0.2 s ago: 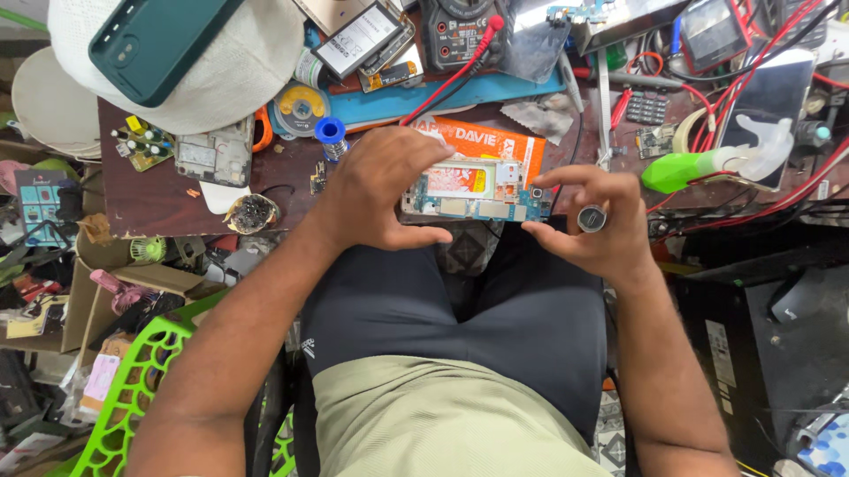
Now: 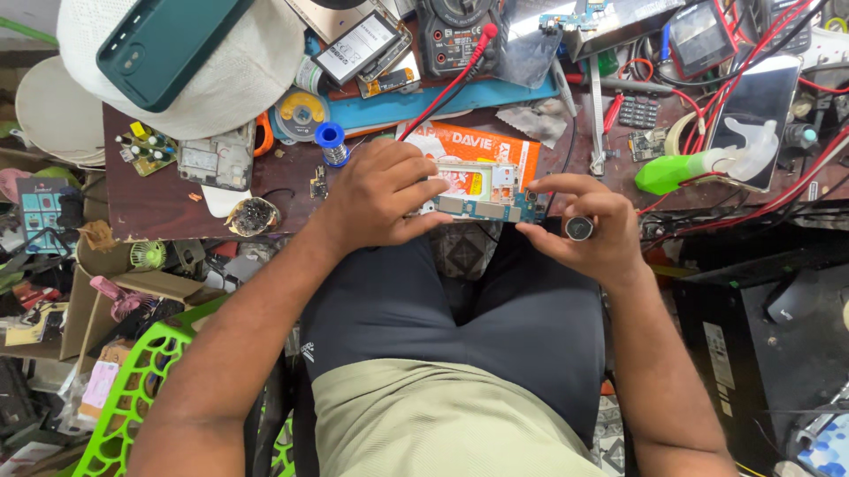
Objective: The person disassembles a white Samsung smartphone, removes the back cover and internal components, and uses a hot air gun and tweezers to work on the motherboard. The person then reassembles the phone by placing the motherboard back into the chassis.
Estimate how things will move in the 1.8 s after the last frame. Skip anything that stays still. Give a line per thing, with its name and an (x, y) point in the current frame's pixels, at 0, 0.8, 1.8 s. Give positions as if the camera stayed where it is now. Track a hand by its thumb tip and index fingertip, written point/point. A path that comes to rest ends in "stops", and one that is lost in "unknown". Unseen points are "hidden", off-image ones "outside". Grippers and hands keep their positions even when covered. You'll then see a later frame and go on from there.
blue phone motherboard: (475, 209) (455, 165) (509, 288)
left hand: (448, 223)/(444, 185) (417, 160)/(419, 166) (512, 330)/(509, 345)
right hand: (521, 227)/(577, 201) (533, 197)/(577, 176) (532, 207)/(559, 185)

